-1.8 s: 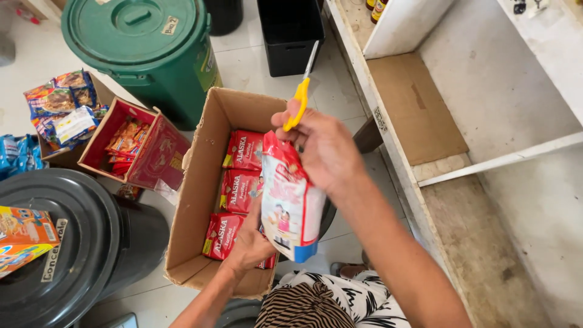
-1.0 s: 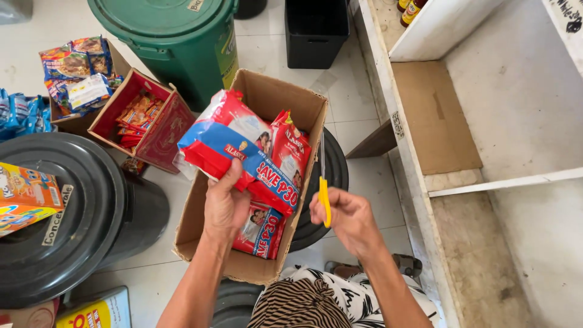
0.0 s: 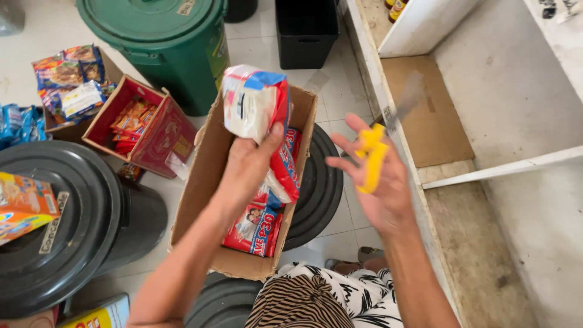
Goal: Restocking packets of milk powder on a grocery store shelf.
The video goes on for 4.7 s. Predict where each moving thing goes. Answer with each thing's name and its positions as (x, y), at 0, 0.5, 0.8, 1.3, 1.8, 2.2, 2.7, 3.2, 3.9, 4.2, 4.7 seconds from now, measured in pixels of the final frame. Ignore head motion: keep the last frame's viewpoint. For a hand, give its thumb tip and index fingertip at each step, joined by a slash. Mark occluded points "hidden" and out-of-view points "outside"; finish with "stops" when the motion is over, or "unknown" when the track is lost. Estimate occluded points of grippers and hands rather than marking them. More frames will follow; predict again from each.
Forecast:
yellow-handled scissors: (381, 132) (322, 92) (311, 106) (373, 68) (436, 47) (379, 184) (371, 165) (361, 159) (345, 158) (338, 158) (335, 153)
red Alaska milk powder packet: (256, 105) (296, 107) (285, 116) (280, 111) (236, 99) (240, 112) (266, 111) (276, 108) (279, 111) stops
red Alaska milk powder packet: (282, 173) (283, 176) (284, 178) (312, 202) (331, 204) (289, 197) (294, 187) (285, 186) (281, 187) stops
left hand: (281, 129)/(282, 116) (318, 171)/(312, 137) (283, 165)/(285, 141) (281, 164)/(283, 124) (281, 148)/(266, 110) (260, 131)/(263, 116) (274, 121)/(285, 108) (284, 120)/(299, 111) (287, 122)/(299, 113) stops
right hand: (354, 179)/(355, 144) (326, 132)/(359, 105) (323, 143)/(355, 114) (350, 127)/(383, 81) (394, 101)/(416, 67) (406, 201)/(399, 183) (404, 185)/(403, 172) (396, 174)/(405, 164) (384, 172)/(391, 164) (378, 173)/(391, 165) (376, 165)/(391, 159)

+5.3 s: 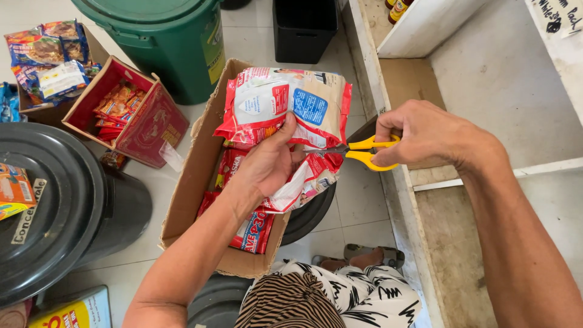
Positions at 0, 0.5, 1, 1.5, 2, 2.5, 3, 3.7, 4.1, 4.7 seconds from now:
yellow-handled scissors: (352, 149) (348, 149) (340, 153) (352, 173) (324, 200) (338, 205) stops
red Alaska milk powder packet: (285, 108) (285, 108) (275, 106) (254, 115) (257, 130) (266, 104) (330, 130) (383, 118) (371, 138) (396, 157)
red Alaska milk powder packet: (305, 180) (304, 180) (300, 181) (303, 177) (310, 176) (350, 192) stops
left hand: (291, 115)/(304, 108) (288, 115)/(304, 111) (278, 115)/(297, 114) (257, 120)/(282, 119) (266, 137)/(270, 133) (283, 125)/(273, 110) (338, 160)/(335, 146) (361, 103)/(362, 86) (357, 117)/(361, 103) (383, 125)/(389, 125)
right hand: (375, 164)/(394, 155) (373, 160)/(390, 154) (369, 164)/(388, 159) (349, 188)/(348, 188) (314, 209)/(317, 206) (320, 215)/(321, 201) (376, 182)/(368, 164) (398, 174)/(420, 138) (399, 177)/(399, 156) (473, 187)/(475, 167)

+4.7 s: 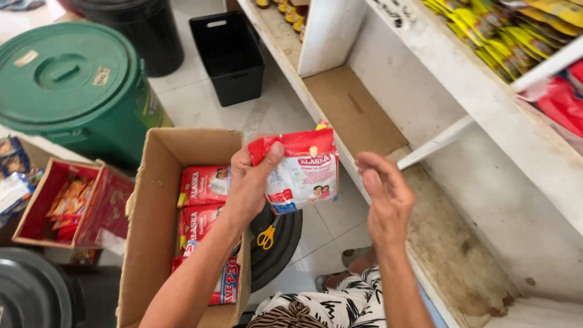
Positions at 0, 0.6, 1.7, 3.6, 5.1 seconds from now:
red Alaska milk powder packet: (299, 170) (332, 173) (439, 188) hidden (389, 231)
left hand: (276, 148)/(284, 145) (324, 155)/(327, 153) (459, 217)/(443, 181) unknown
right hand: (365, 175)/(365, 157) (362, 157)/(368, 150) (376, 206)/(381, 193) unknown

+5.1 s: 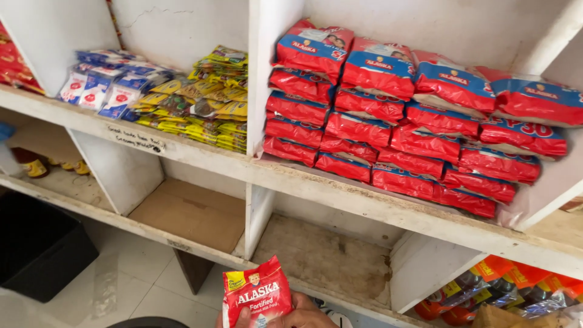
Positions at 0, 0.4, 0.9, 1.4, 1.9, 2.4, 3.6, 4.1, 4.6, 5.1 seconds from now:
red Alaska milk powder packet: (258, 301) (257, 313) (248, 323) (236, 316) (247, 300) (266, 286) (306, 242) (351, 142) outside outside
left hand: (245, 310)/(246, 284) (229, 309)/(237, 295) outside/(222, 320) outside outside/(214, 317) (261, 315)/(240, 299) (299, 258)/(286, 233) (326, 149)/(313, 128) (347, 46)/outside (315, 20)/outside
right hand: (273, 323)/(260, 299) (265, 326)/(255, 293) outside/(259, 307) (262, 318)/(256, 298) (270, 304)/(266, 282) (285, 289)/(282, 269) (316, 268)/(317, 224) (347, 173)/(356, 143) (392, 16)/(407, 4) outside

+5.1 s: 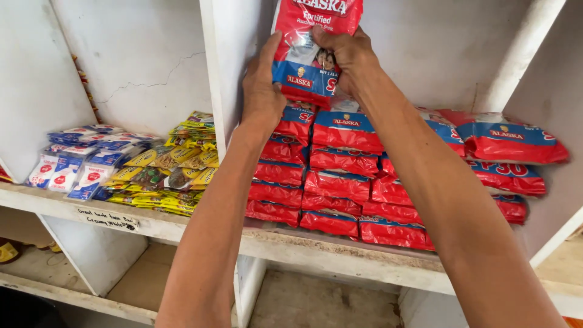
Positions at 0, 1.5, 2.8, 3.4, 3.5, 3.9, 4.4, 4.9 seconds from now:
red Alaska milk powder packet: (315, 44) (292, 48) (290, 49) (293, 49) (290, 49) (298, 43) (300, 46) (301, 52)
left hand: (275, 90)/(275, 34) (320, 113)/(311, 93) (312, 117)/(289, 84) (291, 75)/(293, 72) (300, 90)/(298, 83) (313, 172)/(306, 102) (314, 167)/(306, 101) (312, 166)/(296, 93)
right hand: (314, 30)/(321, 25) (307, 38)/(333, 9) (294, 74)/(289, 44) (306, 59)/(310, 21) (314, 52)/(334, 22) (306, 46)/(313, 49) (307, 49)/(317, 42) (314, 57)/(343, 22)

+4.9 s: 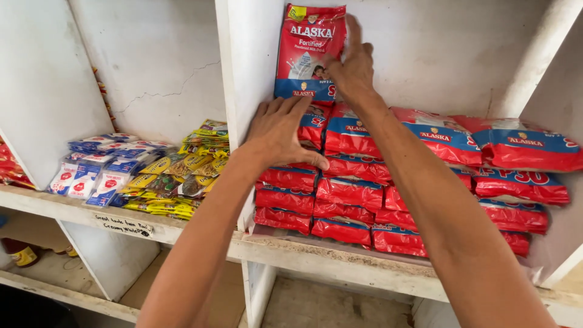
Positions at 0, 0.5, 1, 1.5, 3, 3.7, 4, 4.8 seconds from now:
red Alaska milk powder packet: (311, 54) (307, 54) (299, 60) (299, 60) (293, 55) (292, 55) (294, 53) (297, 54)
left hand: (325, 171)/(306, 96) (314, 186)/(311, 109) (301, 196)/(264, 154) (309, 214)/(273, 174) (316, 112)/(297, 96) (317, 112)/(298, 94) (310, 110)/(287, 98) (304, 111)/(293, 104)
right hand: (324, 58)/(354, 22) (314, 98)/(316, 49) (306, 120)/(300, 106) (292, 159)/(290, 126) (300, 82)/(292, 46) (311, 39)/(312, 22) (296, 67)/(304, 65) (300, 58)/(310, 48)

